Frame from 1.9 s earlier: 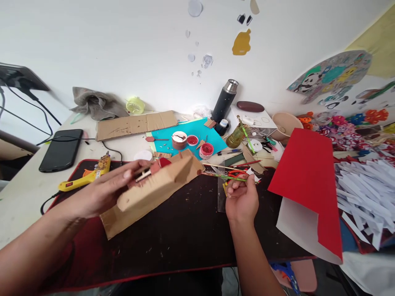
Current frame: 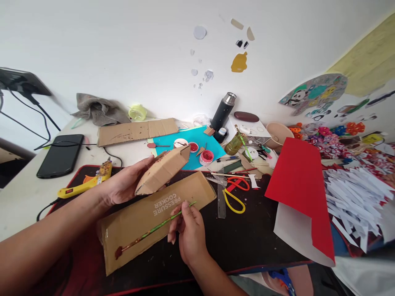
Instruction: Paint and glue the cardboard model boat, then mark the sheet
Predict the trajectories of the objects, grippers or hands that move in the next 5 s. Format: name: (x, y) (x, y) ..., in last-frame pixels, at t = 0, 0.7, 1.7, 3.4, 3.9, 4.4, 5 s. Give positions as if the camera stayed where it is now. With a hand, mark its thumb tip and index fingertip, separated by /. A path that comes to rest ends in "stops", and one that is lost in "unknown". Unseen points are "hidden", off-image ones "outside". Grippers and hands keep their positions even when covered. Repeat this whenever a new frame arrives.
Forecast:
cardboard model boat: (163, 169) (161, 168) (122, 138) hidden hidden hidden (151, 172)
green paintbrush with red-stained tip: (156, 228) (158, 236) (228, 171) (210, 157) stops
left hand: (159, 156)/(171, 169) (153, 153)/(166, 159) (113, 127)/(123, 127) unknown
right hand: (186, 199)/(172, 214) (191, 202)/(178, 218) (247, 175)/(234, 176) (211, 173)/(201, 165) (214, 173)/(207, 162) (213, 196)/(206, 193) (203, 205)/(195, 205)

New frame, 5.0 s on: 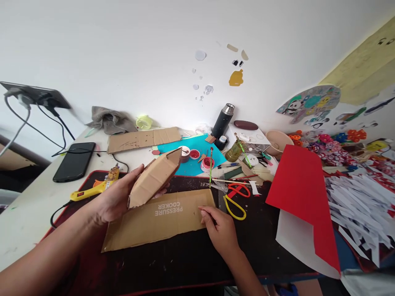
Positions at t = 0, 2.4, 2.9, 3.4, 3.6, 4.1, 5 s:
cardboard model boat: (155, 178) (167, 203) stops
paint-stained cardboard strip: (144, 139) (145, 140) (146, 142) (138, 135) (139, 137) (139, 149) (147, 163)
left hand: (148, 165)/(163, 173) (143, 147)/(140, 133) (146, 152)/(140, 136) (131, 148)/(123, 125) (122, 156)/(118, 127) (115, 175)/(115, 137) (121, 186)/(127, 150)
right hand: (204, 210)/(196, 210) (209, 205)/(202, 205) (209, 206)/(202, 205) (207, 205)/(203, 199) (203, 206)/(200, 197) (198, 203)/(195, 197) (202, 210)/(201, 198)

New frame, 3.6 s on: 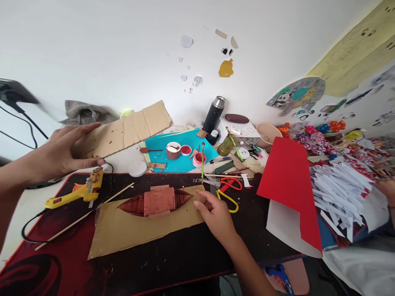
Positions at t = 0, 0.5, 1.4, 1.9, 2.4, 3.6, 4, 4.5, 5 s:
cardboard model boat: (157, 201) (157, 201) (157, 201) (157, 201) (157, 203) (182, 246) (197, 232) (220, 209) (222, 201)
cardboard sheet printed PRESSURE COOKER: (148, 224) (148, 224) (148, 224) (148, 224) (148, 224) (148, 224) (148, 224) (148, 224) (182, 221)
paint-stained cardboard strip: (122, 134) (123, 147) (134, 162) (138, 167) (137, 167) (147, 181) (150, 200) (165, 221) (169, 267)
left hand: (104, 156)/(98, 124) (96, 177)/(94, 135) (106, 188)/(110, 148) (113, 189)/(114, 152) (109, 192)/(111, 152) (121, 201)/(129, 165) (122, 219)/(138, 182) (132, 246)/(157, 199) outside/(155, 230)
right hand: (196, 202)/(193, 193) (191, 199)/(188, 193) (195, 206)/(194, 194) (189, 199)/(187, 194) (188, 198)/(186, 194) (214, 217)/(208, 219) (227, 211)/(220, 214) (232, 209)/(238, 215) (235, 205)/(238, 213)

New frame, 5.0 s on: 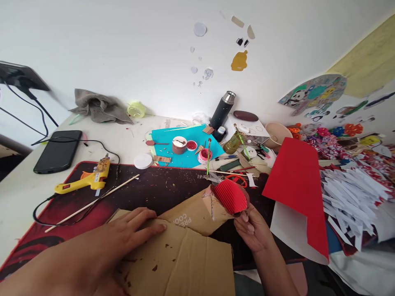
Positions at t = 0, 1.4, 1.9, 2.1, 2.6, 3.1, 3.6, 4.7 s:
cardboard model boat: (227, 200) (222, 193) (226, 195) (223, 195) (227, 196) (229, 195) (234, 192) (184, 204)
green paintbrush with red-stained tip: (209, 157) (191, 159) (194, 154) (201, 152) (209, 152) stops
cardboard sheet printed PRESSURE COOKER: (185, 215) (161, 244) (161, 244) (161, 244) (161, 244) (161, 244) (162, 233) (181, 245)
paint-stained cardboard strip: (170, 259) (152, 200) stops
left hand: (114, 288)/(158, 222) (183, 170)/(175, 173) (188, 164)/(181, 169) (194, 162)/(188, 167) (207, 160)/(196, 163) (200, 166)/(190, 167) (185, 279)/(209, 246) (145, 238)/(155, 218)
right hand: (241, 204)/(243, 212) (235, 200)/(238, 210) (237, 202)/(239, 207) (237, 201)/(238, 209) (241, 203)/(240, 209) (243, 202)/(243, 208) (245, 198)/(249, 212) (213, 193)/(209, 196)

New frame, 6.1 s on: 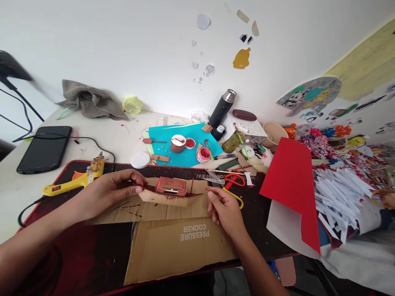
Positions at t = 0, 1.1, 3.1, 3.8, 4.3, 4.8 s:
cardboard model boat: (170, 191) (171, 183) (169, 186) stops
green paintbrush with pale tip: (241, 141) (241, 141) (233, 140) (199, 168) (189, 172) (204, 185)
left hand: (144, 184)/(141, 190) (146, 183)/(143, 180) (164, 175)/(170, 169) (207, 173)/(200, 179) (204, 179)/(198, 186) (203, 192)/(204, 195)
right hand: (206, 191)/(203, 190) (210, 188)/(205, 189) (242, 155)/(231, 158) (216, 187)/(204, 189) (226, 189)/(210, 189) (235, 184)/(214, 189)

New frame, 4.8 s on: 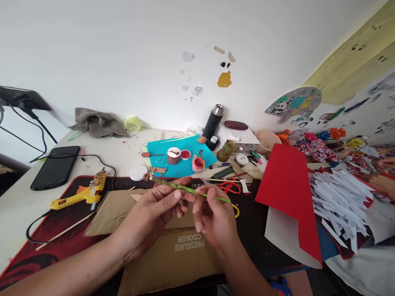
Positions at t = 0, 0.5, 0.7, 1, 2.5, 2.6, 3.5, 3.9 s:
green paintbrush with pale tip: (191, 191) (220, 199) (221, 201) (220, 202) (235, 195) (236, 196) (239, 195) (220, 198)
cardboard sheet printed PRESSURE COOKER: (174, 257) (174, 257) (182, 251) (182, 257) (185, 272) stops
small ruler: hidden hidden hidden hidden (215, 204) (215, 203) (211, 217) (165, 221)
left hand: (185, 195)/(190, 200) outside/(190, 265) (168, 284)/(191, 267) (168, 295)/(190, 275) (226, 232)/(223, 230) (225, 232)/(222, 230) (220, 258)/(226, 243) (156, 271)/(173, 255)
right hand: (214, 188)/(199, 194) (240, 188)/(235, 198) (240, 191)/(235, 201) (240, 191)/(235, 202) (255, 184)/(250, 196) (257, 185)/(252, 196) (259, 184)/(255, 196) (240, 185)/(236, 196)

